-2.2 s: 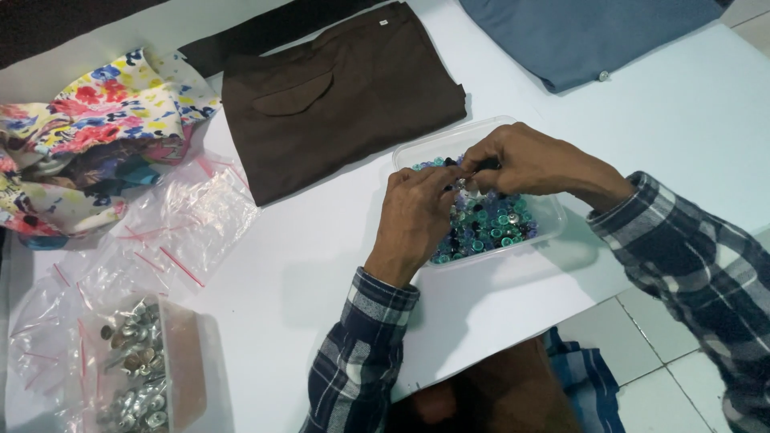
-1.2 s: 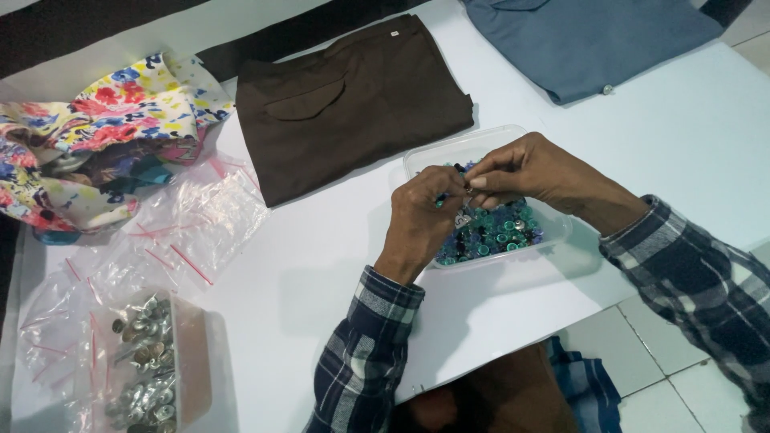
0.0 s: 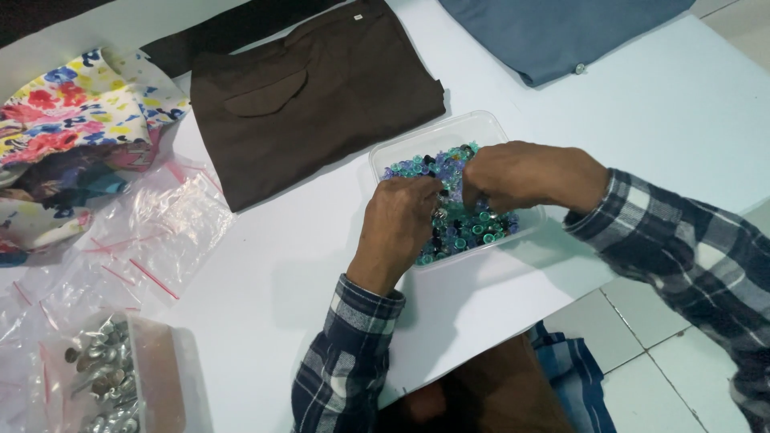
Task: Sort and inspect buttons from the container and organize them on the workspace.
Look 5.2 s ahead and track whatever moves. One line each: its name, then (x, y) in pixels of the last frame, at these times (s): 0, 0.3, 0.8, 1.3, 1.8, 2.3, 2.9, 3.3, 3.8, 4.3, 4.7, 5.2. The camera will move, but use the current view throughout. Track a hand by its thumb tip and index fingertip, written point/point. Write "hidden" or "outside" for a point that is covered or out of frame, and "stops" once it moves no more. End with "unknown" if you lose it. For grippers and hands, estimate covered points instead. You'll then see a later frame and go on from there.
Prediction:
dark round button: hidden hidden hidden hidden hidden hidden hidden hidden hidden hidden (427, 168) (291, 255)
dark round button: hidden hidden hidden hidden hidden hidden hidden hidden hidden (444, 173) (434, 167) (302, 249)
left hand: (430, 201)/(444, 191) (428, 190)/(443, 178) (424, 189)/(441, 177) (422, 188)/(438, 174) (436, 191)/(441, 173) (429, 187)/(442, 172) (427, 188)/(439, 175) (430, 190)/(441, 176) (428, 189)/(439, 175) (428, 188)/(439, 171) (423, 180)/(431, 162) (293, 261)/(290, 250)
right hand: (498, 196)/(477, 206) (492, 199)/(466, 212) (487, 187)/(478, 190) (475, 186)/(471, 187) (448, 188)/(430, 187) (486, 194)/(467, 194) (486, 173)/(479, 169) (484, 171)/(477, 165) (470, 181)/(466, 178) (451, 175)/(437, 173) (439, 175)/(427, 164) (312, 249)/(299, 248)

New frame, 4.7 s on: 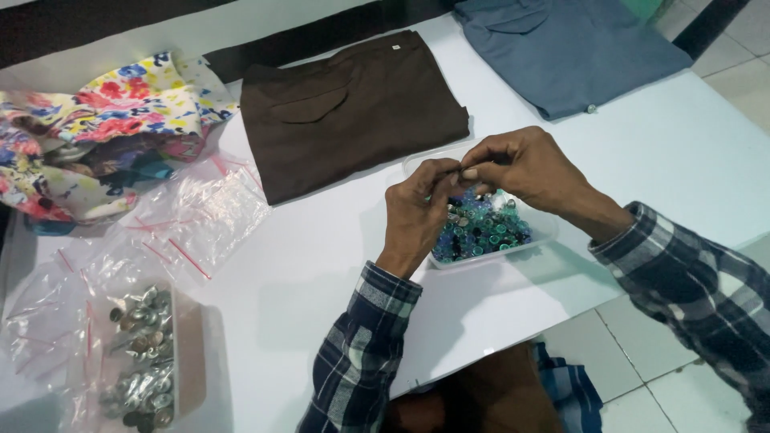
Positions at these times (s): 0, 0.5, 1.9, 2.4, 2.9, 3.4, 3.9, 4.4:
dark round button: (457, 170) (326, 235) (339, 235) (338, 235) (339, 235) (340, 237) (349, 241) (363, 247)
dark round button: (463, 170) (336, 232) (347, 233) (346, 233) (347, 233) (347, 233) (358, 237) (372, 243)
left hand: (452, 180)/(461, 164) (326, 243)/(325, 232) (334, 239)/(339, 229) (335, 239)/(338, 227) (333, 242)/(339, 229) (334, 244)/(338, 227) (363, 239)/(362, 232) (498, 220)/(498, 219)
right hand: (467, 176)/(457, 166) (344, 234)/(333, 231) (356, 232)/(349, 224) (353, 233)/(348, 225) (355, 234)/(349, 225) (354, 236)/(349, 224) (409, 255)/(402, 239) (524, 190)/(533, 200)

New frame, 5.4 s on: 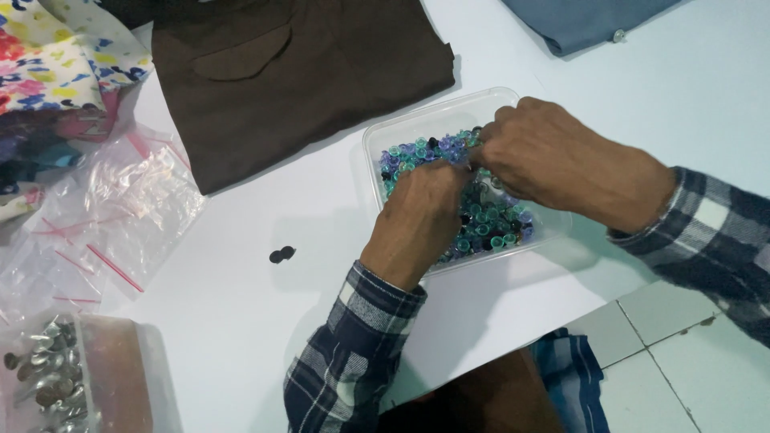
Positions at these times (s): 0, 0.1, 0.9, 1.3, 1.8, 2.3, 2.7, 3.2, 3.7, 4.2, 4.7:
dark round button: hidden hidden (482, 141) (495, 138) (481, 140) (318, 223) (293, 233) (294, 226) stops
dark round button: hidden hidden (491, 143) (505, 139) (491, 140) (328, 219) (299, 223) (306, 222) stops
left hand: (443, 199)/(465, 178) (446, 195)/(463, 172) (486, 149)/(486, 147) (492, 158)/(489, 144) (484, 149)/(482, 139) (293, 249)/(290, 246) (276, 247)/(273, 235) (272, 244)/(272, 231) (283, 238)/(272, 226) stops
right hand: (507, 159)/(510, 165) (515, 175)/(518, 177) (489, 158)/(484, 141) (515, 147)/(494, 127) (498, 147)/(483, 132) (315, 235)/(301, 223) (292, 232)/(284, 225) (302, 227)/(296, 224) (302, 226)/(299, 221) (300, 226)/(300, 221) (296, 231)/(294, 213)

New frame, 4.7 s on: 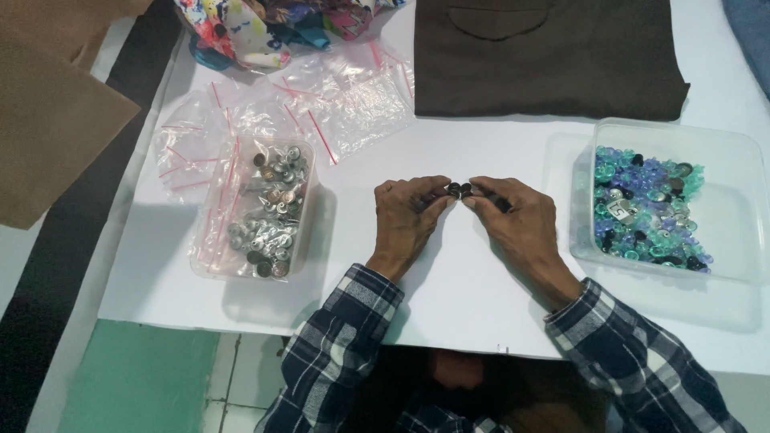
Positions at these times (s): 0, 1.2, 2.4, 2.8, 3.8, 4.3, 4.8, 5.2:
dark round button: (454, 194) (487, 206) stops
dark round button: (466, 194) (498, 208) stops
dark round button: hidden hidden hidden hidden hidden (744, 204) outside outside
dark round button: hidden hidden hidden hidden hidden (756, 208) outside outside
left hand: (451, 200)/(449, 181) (451, 210)/(444, 186) (657, 227)/(658, 233) (667, 228)/(677, 231) (693, 218)/(706, 207) (738, 223)/(759, 199) outside outside
right hand: (471, 197)/(474, 182) (475, 205)/(483, 184) (765, 187)/(748, 187) (736, 206)/(720, 202) (724, 222)/(711, 220) (757, 214)/(725, 205) outside outside

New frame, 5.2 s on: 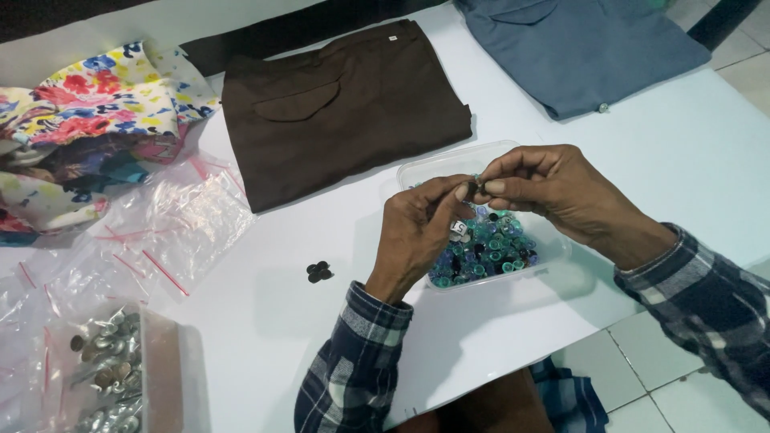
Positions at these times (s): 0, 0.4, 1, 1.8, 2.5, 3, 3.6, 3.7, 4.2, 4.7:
dark round button: (470, 189) (466, 187) (324, 289) (331, 263) stops
dark round button: (480, 186) (472, 189) (347, 271) (340, 260) stops
left hand: (467, 189)/(479, 182) (453, 200)/(460, 181) (314, 300)/(315, 294) (321, 275)/(317, 264) (324, 271)/(314, 263) (325, 275)/(313, 261) (459, 211)/(472, 203) (453, 209)/(463, 206) (472, 210)/(486, 204) (484, 195)/(499, 182)
right hand: (491, 189)/(482, 179) (473, 197)/(465, 186) (349, 278)/(337, 273) (343, 263)/(335, 259) (345, 261)/(343, 246) (344, 261)/(342, 245) (506, 182)/(482, 179) (516, 192)/(494, 190) (506, 167)/(497, 163) (522, 189)/(505, 186)

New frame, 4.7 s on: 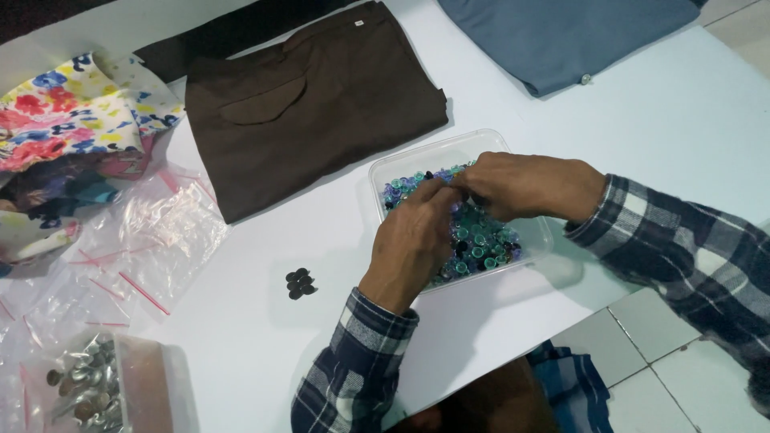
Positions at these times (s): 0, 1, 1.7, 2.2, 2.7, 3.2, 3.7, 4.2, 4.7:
left hand: (442, 217)/(460, 200) (444, 206)/(456, 196) (445, 204)/(457, 194) (452, 208)/(458, 176) (449, 212)/(461, 186) (446, 205)/(460, 190) (449, 202)/(460, 185) (443, 197)/(453, 184) (446, 187)/(450, 182)
right hand: (488, 202)/(471, 198) (490, 200)/(491, 207) (494, 225)/(487, 221) (460, 200)/(447, 203) (455, 207)/(445, 178) (507, 217)/(497, 212) (504, 225)/(497, 224) (473, 199)/(459, 184) (466, 189)/(454, 171)

